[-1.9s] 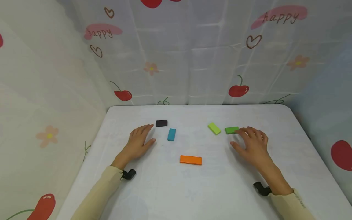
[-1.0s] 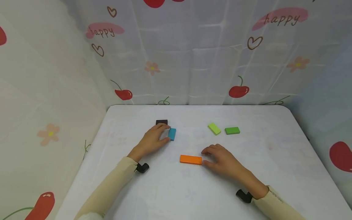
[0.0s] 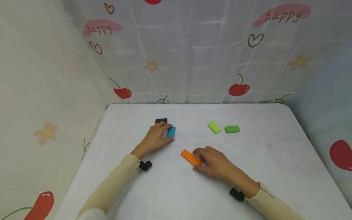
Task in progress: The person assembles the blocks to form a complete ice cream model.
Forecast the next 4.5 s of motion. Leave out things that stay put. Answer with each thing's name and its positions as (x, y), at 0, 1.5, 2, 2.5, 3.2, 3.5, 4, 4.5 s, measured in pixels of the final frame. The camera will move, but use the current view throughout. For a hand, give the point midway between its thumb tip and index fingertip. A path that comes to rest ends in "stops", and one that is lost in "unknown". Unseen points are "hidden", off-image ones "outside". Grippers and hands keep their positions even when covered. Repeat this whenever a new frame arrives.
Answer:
blue block: (171, 133) (178, 131) (181, 131) (184, 134) (186, 137) (186, 138) stops
left hand: (175, 133) (178, 133) (181, 132) (183, 135) (184, 137) (185, 138) stops
right hand: (195, 162) (186, 164) (188, 162) (189, 161) stops

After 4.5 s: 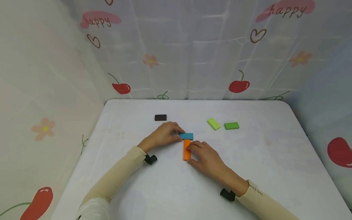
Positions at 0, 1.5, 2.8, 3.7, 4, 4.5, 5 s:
dark brown block: (161, 117) (161, 117) (160, 117) (160, 118) (162, 117) (166, 118) (172, 120)
left hand: (185, 136) (183, 135) (160, 118) (158, 119) (159, 118) (163, 119) (169, 121)
right hand: (189, 156) (192, 148) (191, 142) stops

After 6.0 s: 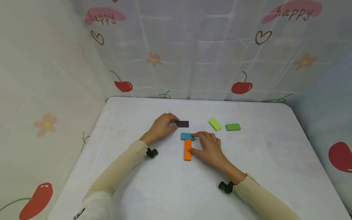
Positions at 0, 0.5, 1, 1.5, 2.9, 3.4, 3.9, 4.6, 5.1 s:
dark brown block: (183, 124) (186, 126) (186, 128) stops
left hand: (180, 124) (182, 126) (183, 126) (184, 125) (185, 127) (184, 133) (188, 143) stops
right hand: (192, 143) (192, 142) (192, 143) (192, 142) (193, 141) (208, 131) (220, 126) stops

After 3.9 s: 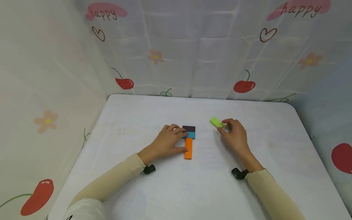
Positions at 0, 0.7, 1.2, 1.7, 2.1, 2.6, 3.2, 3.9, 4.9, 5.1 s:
light lime block: (217, 123) (216, 123) (213, 123) (208, 123) (202, 123) (198, 124) (194, 123) (189, 123) stops
right hand: (222, 126) (224, 127) (222, 125) (217, 125) (211, 125) (206, 125) (202, 124) (197, 124) stops

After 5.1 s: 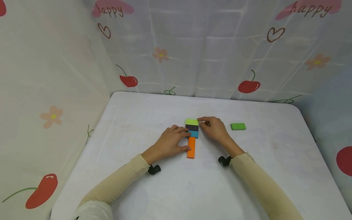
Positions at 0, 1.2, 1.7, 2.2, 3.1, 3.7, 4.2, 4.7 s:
green block: (238, 126) (238, 126) (239, 126) (239, 126) (235, 124) (227, 120) (221, 118) (215, 116)
right hand: (200, 122) (236, 122) (245, 126) (245, 127) (241, 125) (234, 121) (228, 119) (222, 117)

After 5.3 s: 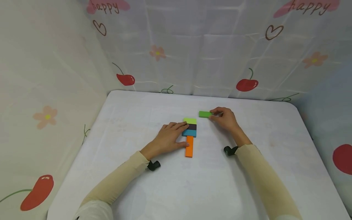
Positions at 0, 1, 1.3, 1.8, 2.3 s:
green block: (206, 114) (193, 114) (191, 114) stops
right hand: (212, 114) (200, 114) (198, 113) stops

